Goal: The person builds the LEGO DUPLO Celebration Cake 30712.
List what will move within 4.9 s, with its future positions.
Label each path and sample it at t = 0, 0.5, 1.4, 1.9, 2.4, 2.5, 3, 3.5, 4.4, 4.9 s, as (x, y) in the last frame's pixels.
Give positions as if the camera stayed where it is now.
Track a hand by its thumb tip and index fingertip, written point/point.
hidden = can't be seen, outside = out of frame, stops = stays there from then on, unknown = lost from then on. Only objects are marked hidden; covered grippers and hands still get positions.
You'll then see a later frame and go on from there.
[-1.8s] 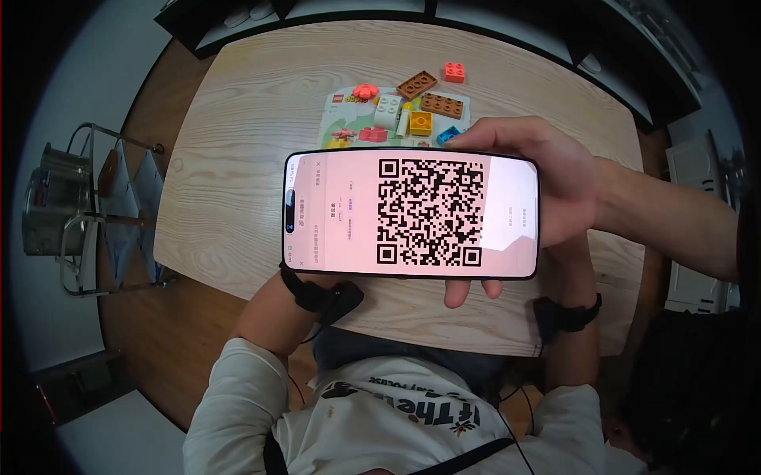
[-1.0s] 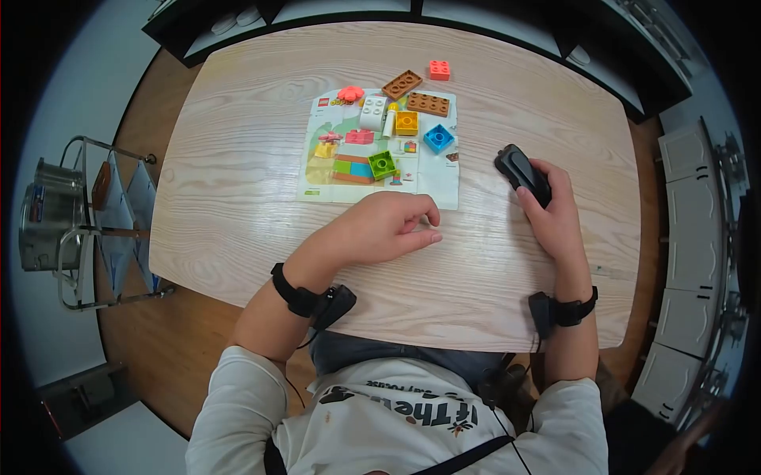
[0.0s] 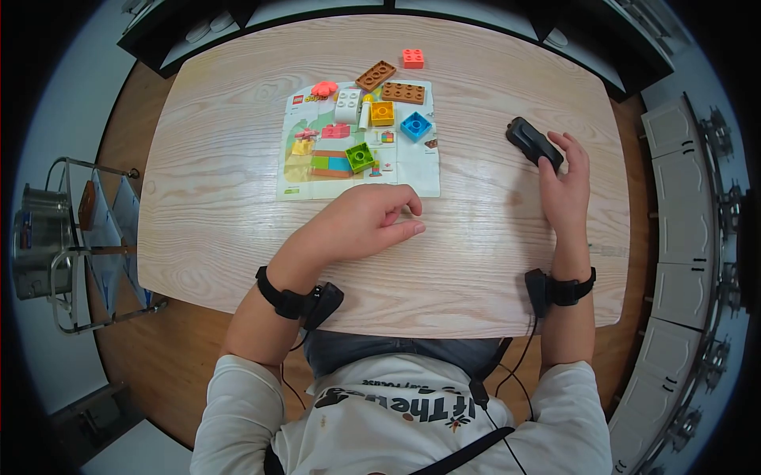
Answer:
left hand: (417, 230)/(413, 216) (415, 229)/(413, 216) (334, 133)/(327, 133) (365, 176)/(353, 147) (364, 181)/(354, 144) (365, 180)/(353, 142) (329, 148)/(312, 122) (293, 92)/(289, 92) (319, 128)/(316, 86) (316, 111)/(313, 95)
right hand: (546, 158)/(552, 135) (523, 167)/(540, 200) (488, 185)/(517, 210) (491, 182)/(523, 205) (490, 182)/(520, 206) (493, 179)/(521, 205) (492, 181)/(519, 207) (492, 180)/(520, 206) (494, 172)/(510, 200) (495, 175)/(511, 202)

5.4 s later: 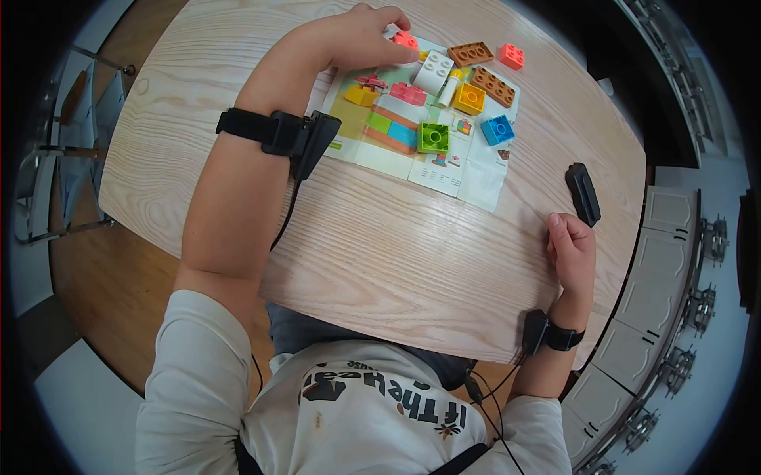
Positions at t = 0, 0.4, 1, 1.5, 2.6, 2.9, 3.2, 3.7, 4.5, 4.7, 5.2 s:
brown 2x4 plate: (492, 87) (492, 87) (495, 87) (569, 123) (486, 237) (467, 260) stops
lime green brick: (433, 138) (433, 138) (433, 138) (433, 138) (433, 138) (433, 138) (433, 138) (477, 151) (562, 239) (573, 232) (566, 243)
left hand: (401, 58)/(393, 36) (409, 61)/(400, 21) (480, 96)/(495, 75) (548, 143)/(557, 114) (457, 249)/(456, 241) (455, 263)/(470, 235) (473, 238)/(490, 180) (468, 167)/(480, 133) (540, 230)/(560, 190) (514, 169)/(534, 118) (491, 152)/(507, 122)
right hand: (550, 214)/(553, 244) (547, 212)/(554, 242) (558, 222)/(550, 238) (558, 220)/(552, 239) (568, 205)/(562, 232) (561, 206)/(556, 232) (558, 215)/(551, 233) (536, 233)/(535, 229) (541, 239)/(552, 218) (552, 232)/(563, 217) (547, 238)/(552, 222)

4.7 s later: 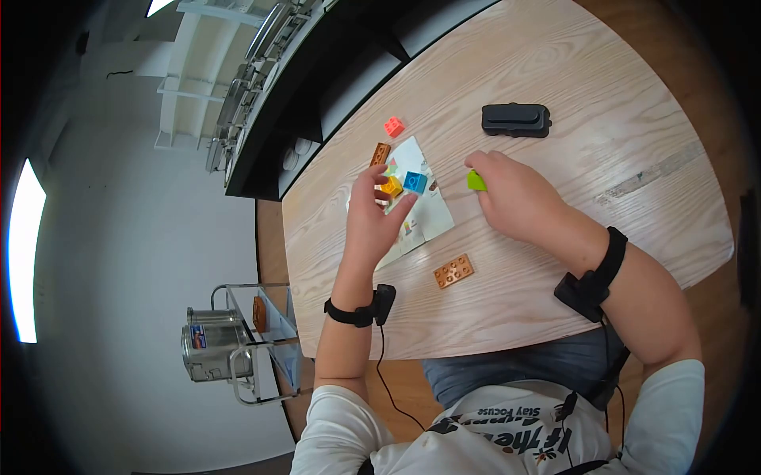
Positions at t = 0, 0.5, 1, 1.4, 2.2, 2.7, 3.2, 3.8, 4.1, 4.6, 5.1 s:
lime green brick: (476, 180) (489, 190) (479, 200) (479, 200) (420, 246) (416, 277) (429, 278) (439, 280) stops
blue brick: (415, 183) (415, 184) (435, 201) (454, 193) (493, 182) (450, 237) (454, 269) (458, 269) stops
left hand: (415, 201)/(389, 169) (420, 198)/(409, 174) (440, 218)/(426, 194) (459, 211)/(446, 184) (431, 262)/(417, 237) (431, 288)/(421, 269) (435, 291)/(427, 275) (441, 292)/(431, 277) (437, 296)/(428, 266) (377, 206)/(366, 182) (394, 202)/(382, 180)
right hand: (485, 193)/(480, 173) (499, 197)/(491, 181) (487, 210)/(463, 181) (460, 207)/(450, 177) (499, 190)/(483, 163) (458, 251)/(432, 230) (460, 282)/(433, 266) (464, 286)/(439, 269) (463, 286)/(439, 267) (453, 235)/(462, 229) (456, 237)/(465, 236)

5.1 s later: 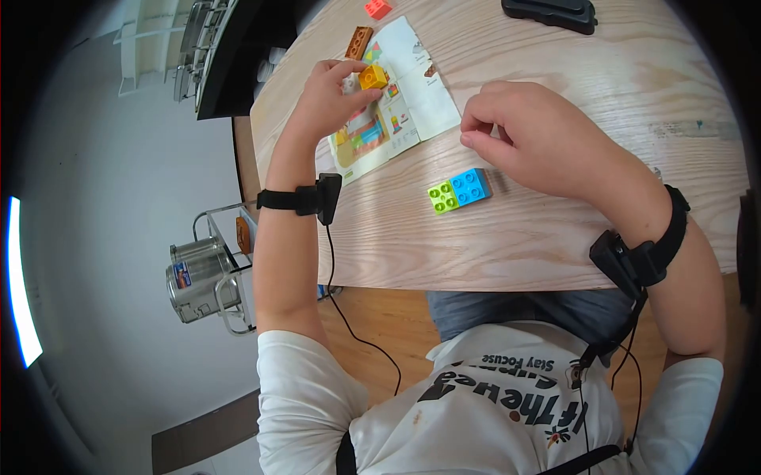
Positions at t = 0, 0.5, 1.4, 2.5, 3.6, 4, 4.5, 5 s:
brown 2x4 plate: (358, 44) (358, 44) (352, 41) (438, 184) (449, 189) stops
left hand: (378, 93)/(362, 68) (362, 85)/(345, 66) (352, 64)/(340, 43) (387, 167)/(421, 169) (449, 218)/(437, 180) (444, 222)/(437, 184) (441, 218)/(434, 183) (434, 211)/(428, 183)
right hand: (470, 136)/(482, 136) (475, 147)/(485, 143) (478, 119)/(470, 99) (474, 183)/(450, 158) (472, 201)/(455, 170) (471, 205)/(455, 174) (469, 205)/(452, 173) (464, 222)/(434, 164)

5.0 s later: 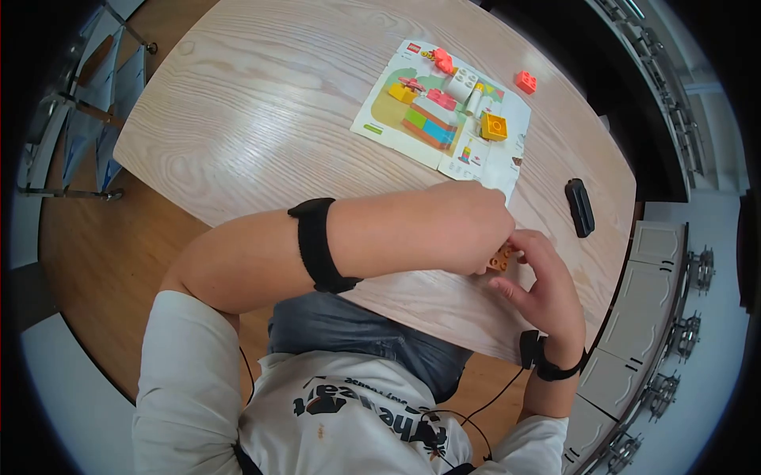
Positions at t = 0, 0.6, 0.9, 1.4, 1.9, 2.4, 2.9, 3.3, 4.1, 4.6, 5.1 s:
white rounded brick: (461, 83) (461, 83) (461, 83) (461, 83) (459, 90) (471, 73) (525, 229) (522, 231) (496, 228) stops
left hand: (478, 263)/(479, 236) (472, 257)/(469, 244) (472, 268)/(472, 255) (487, 106)/(498, 83) (452, 97)/(491, 82) (477, 89)/(493, 56) (502, 242)/(565, 206) (497, 249)/(559, 190) (462, 235)/(515, 203) (474, 241)/(500, 208) (473, 242)/(483, 215)
right hand: (490, 286)/(506, 235) (498, 279)/(503, 248) (496, 279)/(502, 248) (503, 293)/(504, 238) (505, 291)/(504, 238) (499, 277)/(501, 229) (534, 251)/(552, 200) (521, 254)/(541, 217) (510, 249)/(517, 216) stops

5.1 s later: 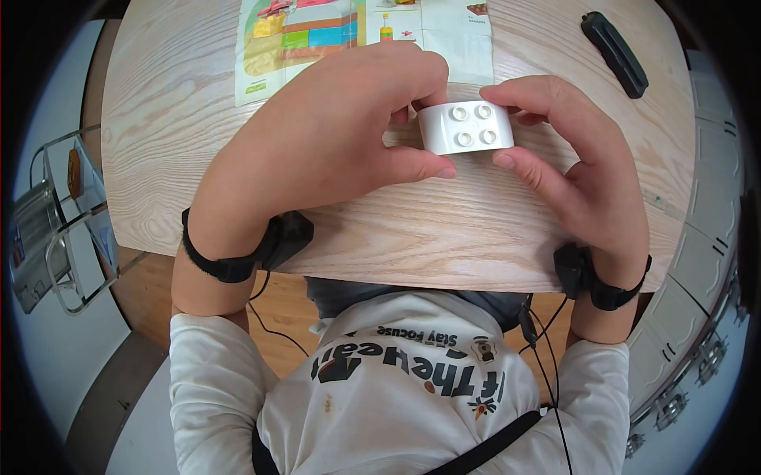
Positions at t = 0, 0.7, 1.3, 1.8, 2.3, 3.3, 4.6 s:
white rounded brick: (465, 127) (463, 133) (470, 136) (460, 134) (458, 137) (461, 141) (465, 155)
left hand: (436, 164)/(429, 117) (425, 165)/(424, 119) (427, 159)/(419, 120) (444, 176)/(422, 122) stops
right hand: (503, 160)/(490, 98) (498, 164)/(486, 100) (500, 163)/(491, 113) (488, 152)/(484, 118) (486, 156)/(485, 122) (485, 164)/(489, 131) unknown

